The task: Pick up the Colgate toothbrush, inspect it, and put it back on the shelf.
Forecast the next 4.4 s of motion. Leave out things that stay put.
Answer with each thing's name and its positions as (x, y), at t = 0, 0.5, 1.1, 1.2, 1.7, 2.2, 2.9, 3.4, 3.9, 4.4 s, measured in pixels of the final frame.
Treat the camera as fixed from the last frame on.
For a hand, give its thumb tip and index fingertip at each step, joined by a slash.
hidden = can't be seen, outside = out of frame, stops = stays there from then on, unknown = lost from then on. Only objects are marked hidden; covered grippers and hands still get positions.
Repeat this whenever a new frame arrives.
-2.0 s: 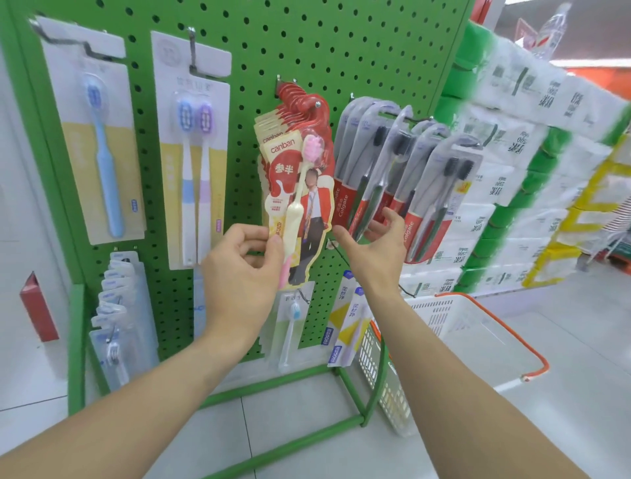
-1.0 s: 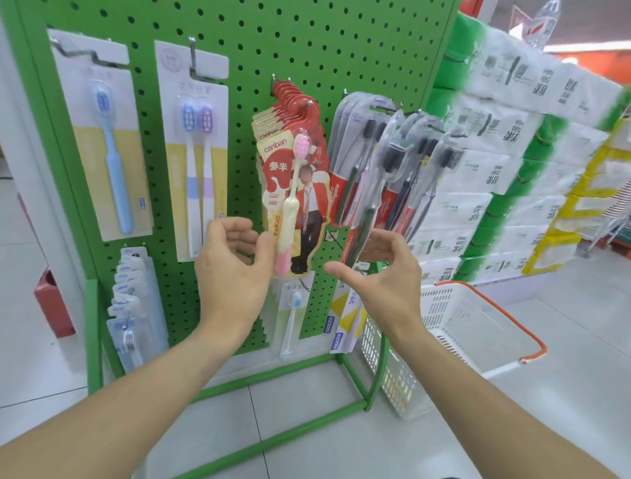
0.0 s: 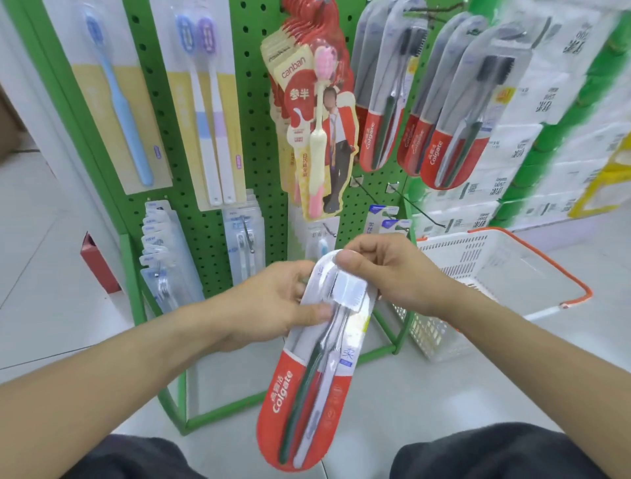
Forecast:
Colgate twin toothbrush pack, green and white brushes: (314, 361) (298, 358) (303, 361) (312, 357) (337, 354) (339, 354) (330, 330) (309, 302) (315, 280) (332, 231)
left hand: (331, 316)/(342, 295) (312, 278)/(308, 295) (304, 287)/(315, 268) (305, 281)/(314, 262) (323, 297)/(335, 252) (326, 285)/(329, 258) (328, 271)/(316, 236) (317, 254)/(277, 187) (324, 264)/(320, 263) (334, 292)/(332, 266)
right hand: (340, 255)/(342, 273) (330, 279)/(329, 284) (333, 275)/(329, 274) (337, 272)/(333, 262) (349, 279)/(331, 243) (333, 285)/(334, 260) (329, 286)/(313, 269) (331, 324)/(312, 305) (332, 310)/(313, 288) (332, 309)/(319, 277)

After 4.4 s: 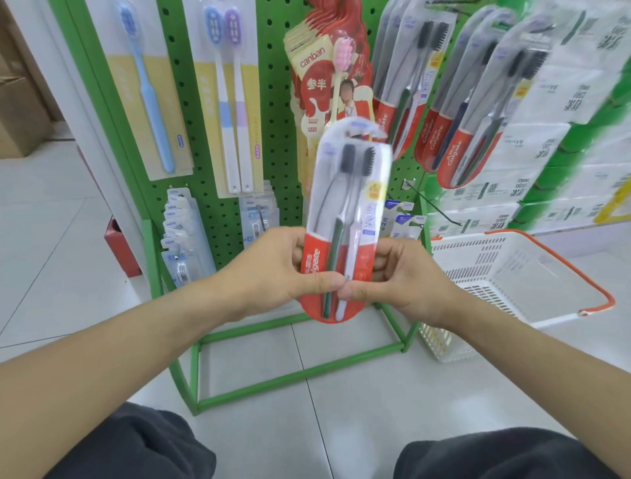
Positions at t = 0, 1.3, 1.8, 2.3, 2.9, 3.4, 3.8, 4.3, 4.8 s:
Colgate twin toothbrush pack, green and white brushes: (345, 221) (333, 398) (351, 439) (324, 413) (308, 440) (303, 451) (340, 388) (387, 321) (486, 115)
left hand: (345, 280)/(344, 256) (318, 405)/(336, 397) (341, 445)/(344, 425) (317, 430)/(319, 411) (297, 386)/(300, 407) (311, 396)/(292, 389) (348, 396)/(343, 361) (372, 315)/(386, 301) (436, 136)/(445, 94)
right hand: (342, 297)/(331, 267) (336, 445)/(345, 407) (346, 473)/(351, 428) (319, 464)/(326, 411) outside/(309, 449) (310, 467)/(300, 458) (320, 445)/(320, 392) (365, 365)/(395, 298) (447, 165)/(503, 85)

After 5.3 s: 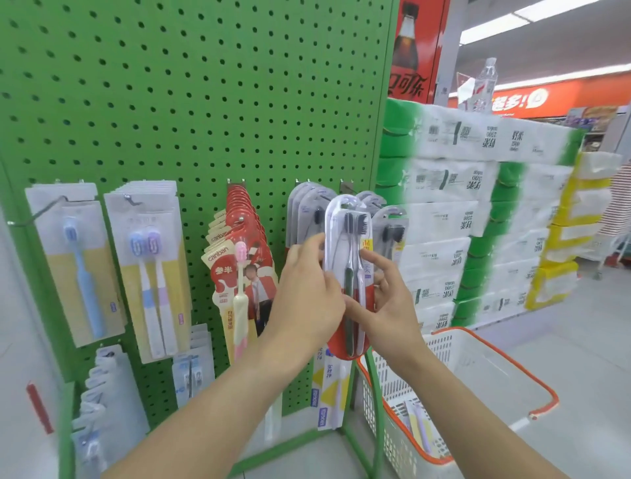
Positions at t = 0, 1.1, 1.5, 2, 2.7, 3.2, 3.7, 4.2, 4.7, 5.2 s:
Colgate twin toothbrush pack, green and white brushes: (348, 277) (330, 267) (329, 267) (328, 254) (332, 298) stops
Colgate twin toothbrush pack, green and white brushes: (311, 217) (301, 246) (295, 246) (297, 184) (285, 235) outside outside outside outside outside
left hand: (324, 265)/(324, 224) (314, 190)/(310, 196) (303, 190)/(304, 193) (280, 117)/(284, 123) (306, 94)/(310, 116) (217, 462)/(230, 463) outside outside outside outside
right hand: (336, 297)/(361, 253) (326, 283)/(345, 244) (335, 280)/(341, 248) (347, 280)/(347, 256) (347, 160)/(341, 150) outside outside outside outside outside

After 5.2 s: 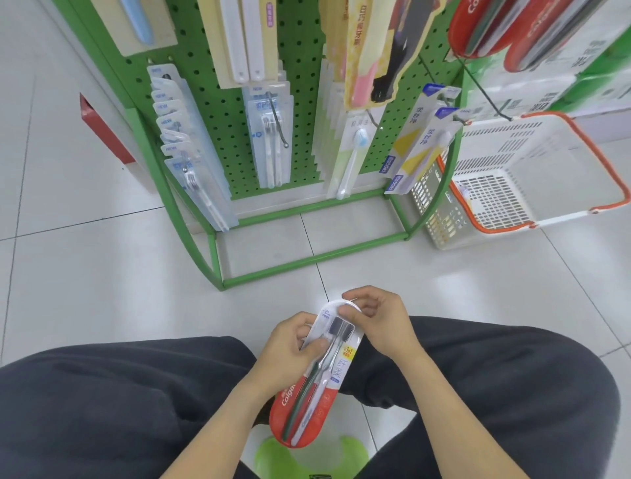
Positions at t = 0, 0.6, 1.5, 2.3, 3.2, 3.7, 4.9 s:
Colgate twin toothbrush pack, green and white brushes: (317, 373) (333, 361) (313, 349) (302, 312) (293, 305) (294, 297) (338, 340)
left hand: (330, 335)/(327, 325) (324, 324)/(316, 304) (308, 315)/(301, 311) (298, 311)/(300, 303) (283, 301)/(278, 301) (300, 303)/(301, 295) (332, 347)/(334, 329)
right hand: (339, 309)/(342, 301) (325, 323)/(336, 304) (311, 347)/(315, 313) (308, 341)/(311, 317) (307, 355)/(307, 320) (293, 365)/(301, 319) (341, 294)/(348, 314)

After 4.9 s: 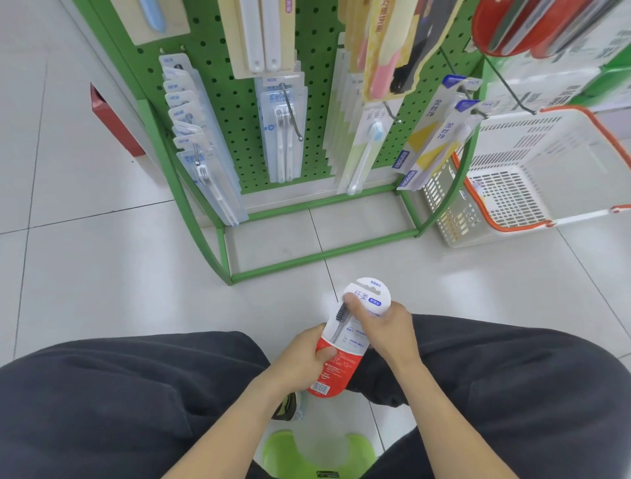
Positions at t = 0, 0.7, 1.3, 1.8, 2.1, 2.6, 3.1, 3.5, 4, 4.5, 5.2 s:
Colgate twin toothbrush pack, green and white brushes: (348, 338) (327, 310) (316, 299) (318, 320) (328, 328) (338, 288) (380, 253) (512, 82) outside outside outside
left hand: (341, 345)/(344, 326) (325, 319)/(324, 307) (322, 313)/(316, 300) (300, 291)/(298, 298) (316, 307)/(311, 305) (338, 287)/(344, 296) (370, 215)/(381, 225) (538, 32)/outside unknown
right hand: (351, 292)/(358, 312) (333, 319)/(350, 325) (319, 355)/(329, 327) (323, 345)/(332, 338) (328, 322)/(340, 318) (336, 318)/(337, 302) (384, 250)/(410, 230) (513, 86)/(599, 31) outside outside outside

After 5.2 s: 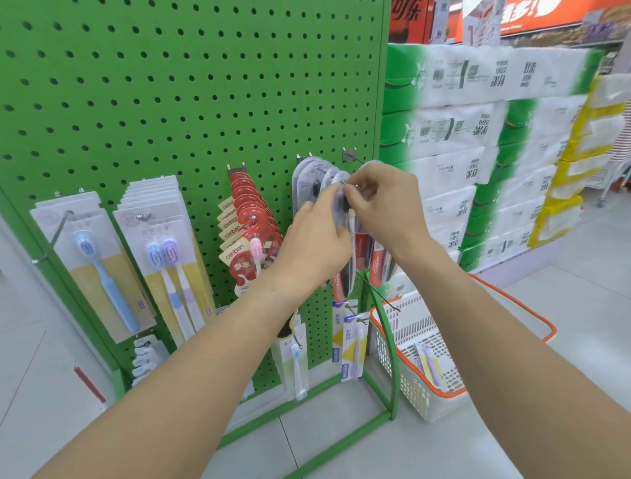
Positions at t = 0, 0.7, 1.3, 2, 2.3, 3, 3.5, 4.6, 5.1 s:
Colgate twin toothbrush pack, green and white brushes: (344, 242) (332, 235) (329, 234) (338, 237) (337, 249) (336, 278) stops
Colgate twin toothbrush pack, navy and white brushes: (308, 190) (305, 213) (300, 222) (293, 185) (330, 235) outside outside outside outside
left hand: (340, 224)/(339, 176) (300, 164)/(307, 165) (290, 162)/(294, 161) (264, 117)/(268, 102) (284, 166)/(290, 148) outside outside outside outside
right hand: (351, 188)/(350, 190) (349, 189)/(349, 191) (348, 189)/(348, 193) (340, 207)/(343, 184) (336, 222)/(357, 181) outside outside outside outside

